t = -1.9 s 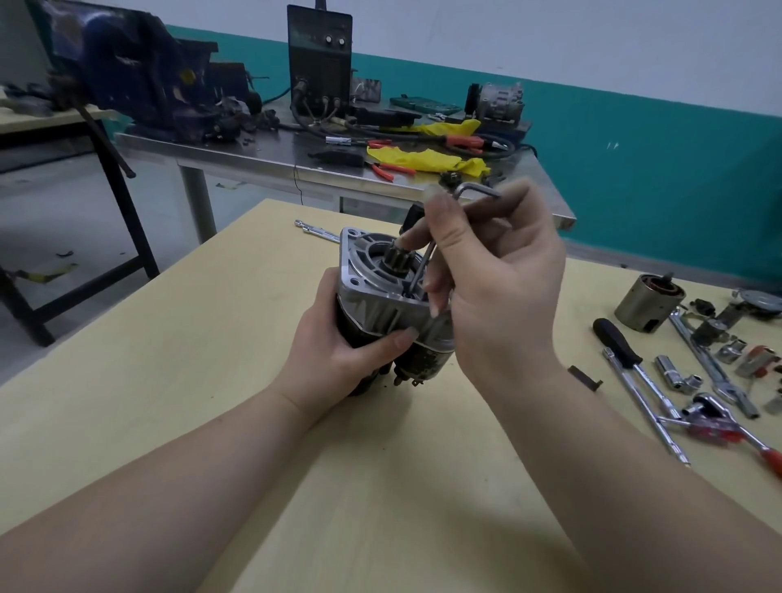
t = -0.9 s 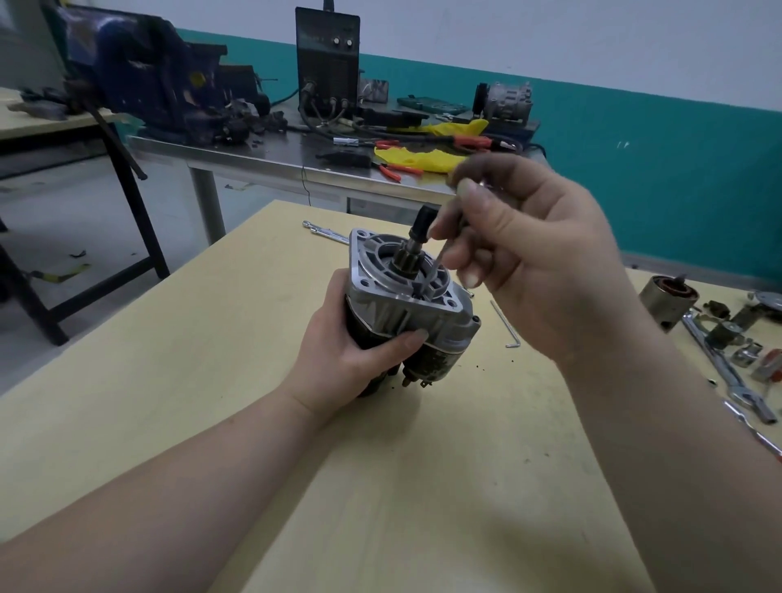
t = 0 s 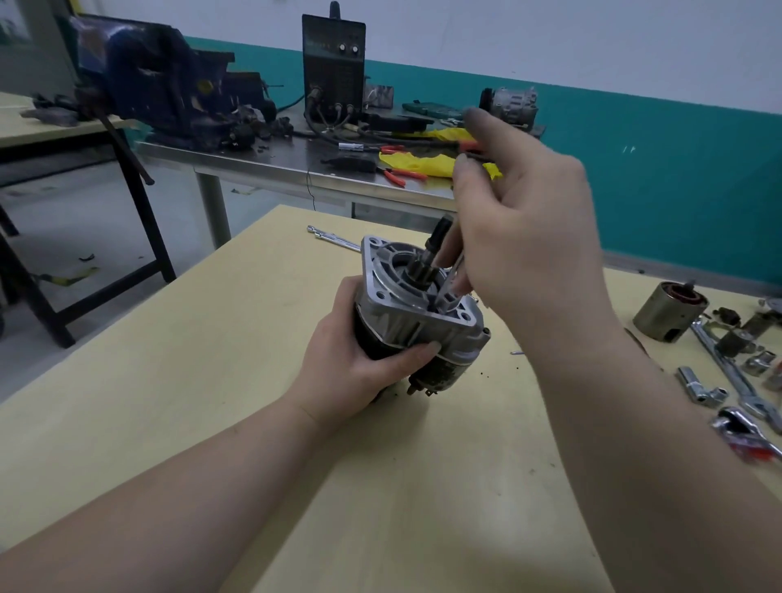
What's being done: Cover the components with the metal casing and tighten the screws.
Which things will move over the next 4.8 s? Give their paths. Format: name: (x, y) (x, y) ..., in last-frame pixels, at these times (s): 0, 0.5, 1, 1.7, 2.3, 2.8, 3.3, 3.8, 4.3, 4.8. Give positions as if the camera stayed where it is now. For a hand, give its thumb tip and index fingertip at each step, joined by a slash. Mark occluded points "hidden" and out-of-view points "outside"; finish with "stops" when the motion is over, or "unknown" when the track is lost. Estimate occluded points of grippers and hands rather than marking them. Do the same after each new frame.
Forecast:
L-shaped hex key: (456, 267) (455, 251) (449, 246) (454, 246) (430, 239) (460, 246) (471, 204) (452, 242) (457, 240) (460, 245)
left hand: (435, 341)/(390, 274) (424, 337)/(387, 273) (425, 332)/(386, 271) (426, 331)/(389, 273) (424, 328)/(382, 270) (428, 333)/(391, 275) stops
right hand: (470, 164)/(456, 127) (461, 209)/(463, 209) (443, 155)/(428, 173) (462, 211)/(477, 214) (417, 176)/(417, 191) (460, 195)/(443, 209) (448, 205)/(476, 238) (452, 178)/(448, 212) (449, 167)/(434, 208) (468, 192)/(501, 249)

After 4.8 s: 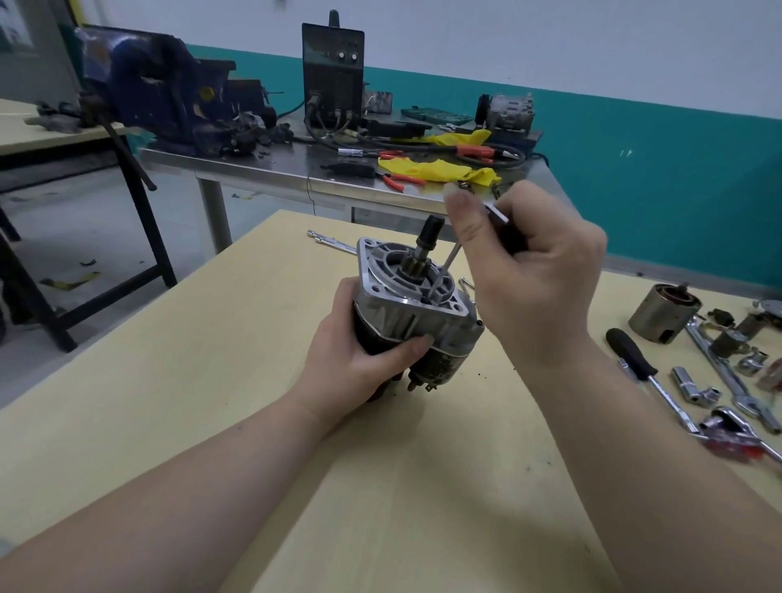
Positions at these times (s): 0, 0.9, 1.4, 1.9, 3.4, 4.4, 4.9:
L-shaped hex key: (456, 248) (449, 251) (457, 252) (447, 267) (459, 247) (480, 219) (454, 245)
right hand: (463, 198)/(495, 252) (438, 169)/(432, 185) (464, 215)/(453, 200) (469, 200)/(483, 245) (463, 211)/(448, 206) (451, 219)/(453, 163) (461, 200)/(435, 223)

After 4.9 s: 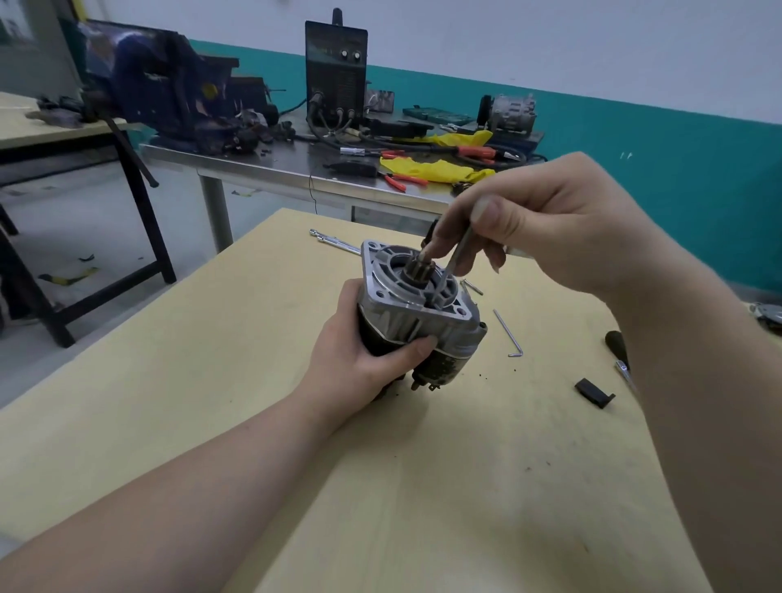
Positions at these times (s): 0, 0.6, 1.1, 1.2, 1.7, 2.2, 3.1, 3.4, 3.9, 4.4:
L-shaped hex key: (461, 248) (472, 246) (489, 258) (493, 256) (464, 252) (481, 219) (457, 257) (468, 259) (472, 247) (467, 247)
right hand: (469, 205)/(442, 227) (441, 167)/(442, 208) (489, 175)/(445, 173) (511, 188)/(458, 179) (469, 211)/(473, 216) (458, 213)/(480, 199) (466, 214)/(437, 231) (450, 174)/(519, 234) (457, 195)/(494, 260) (484, 210)/(454, 199)

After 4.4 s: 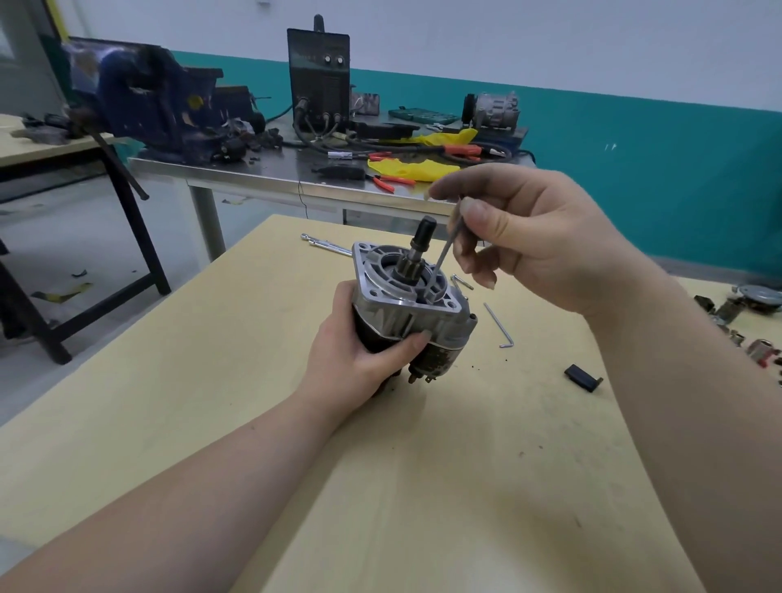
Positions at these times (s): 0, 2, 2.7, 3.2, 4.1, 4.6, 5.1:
starter motor with silver metal casing: (409, 312) (422, 329) (411, 322) (421, 332) (425, 326) (422, 318) (422, 307)
long socket-head screw: hidden hidden hidden (415, 242) (415, 267) (420, 271) (420, 273)
left hand: (422, 331)/(380, 283) (419, 377)/(426, 316) (416, 361)/(423, 295) (419, 374)/(426, 304) (429, 362)/(423, 301) (451, 365)/(425, 288) (437, 353)/(413, 282)
right hand: (462, 207)/(433, 198) (456, 300)/(447, 316) (443, 259)/(430, 243) (421, 229)/(409, 227) (418, 262)/(410, 255) (439, 263)/(432, 263) (412, 307)/(430, 272)

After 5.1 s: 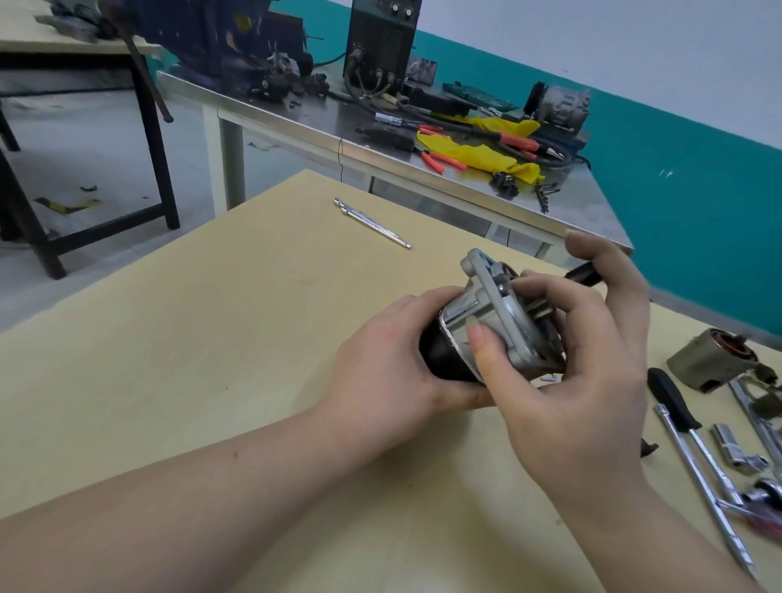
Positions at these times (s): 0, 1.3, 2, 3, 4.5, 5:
starter motor with silver metal casing: (491, 330) (401, 305) (410, 310) (421, 315) stops
L-shaped hex key: hidden (467, 359) (467, 359) (467, 359) (530, 231) (529, 229)
long socket-head screw: (503, 289) (434, 266) (445, 294) (440, 290) (442, 307) (445, 308)
left hand: (500, 393)/(476, 292) (438, 335)/(404, 226) (436, 337)/(407, 226) (443, 328)/(422, 229) (456, 353)/(422, 219) (453, 357)/(423, 224)
right hand: (483, 330)/(519, 291) (461, 297)/(446, 269) (428, 335)/(420, 229) (482, 364)/(479, 349) (500, 248)/(497, 228) (495, 248)/(499, 221)

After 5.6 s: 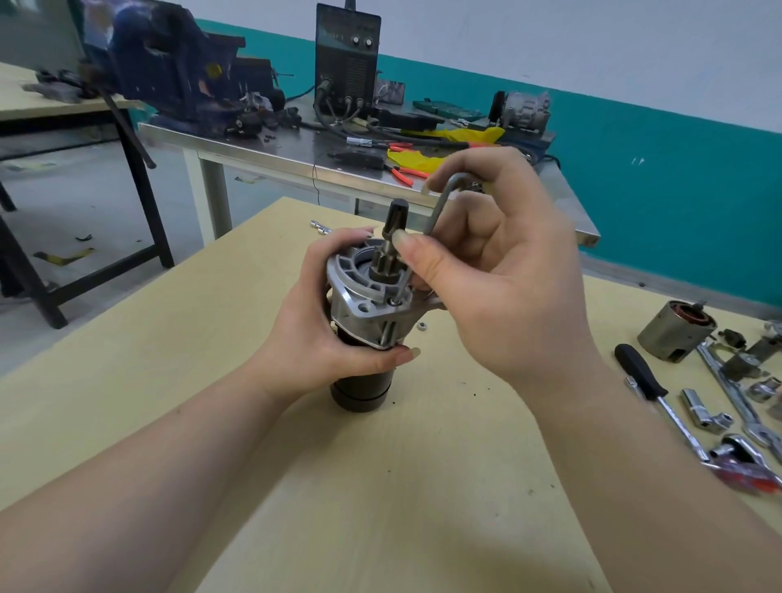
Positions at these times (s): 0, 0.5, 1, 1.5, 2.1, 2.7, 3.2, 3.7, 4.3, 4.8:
L-shaped hex key: (431, 223) (417, 220) (430, 210) (439, 209) (412, 269) (406, 278) (433, 196) (422, 252) (414, 265) (411, 265)
long socket-head screw: (393, 302) (396, 305) (400, 308) (407, 308) (404, 307) (401, 317) (408, 305) (412, 298) (409, 304) (408, 312)
right hand: (407, 240)/(434, 186) (394, 238)/(437, 156) (406, 223)/(420, 159) (416, 216)/(408, 150) (434, 145)/(419, 175) (415, 191)/(398, 190) (410, 192)/(384, 163) (424, 142)/(397, 200) (427, 173)/(436, 183) (409, 183)/(394, 195)

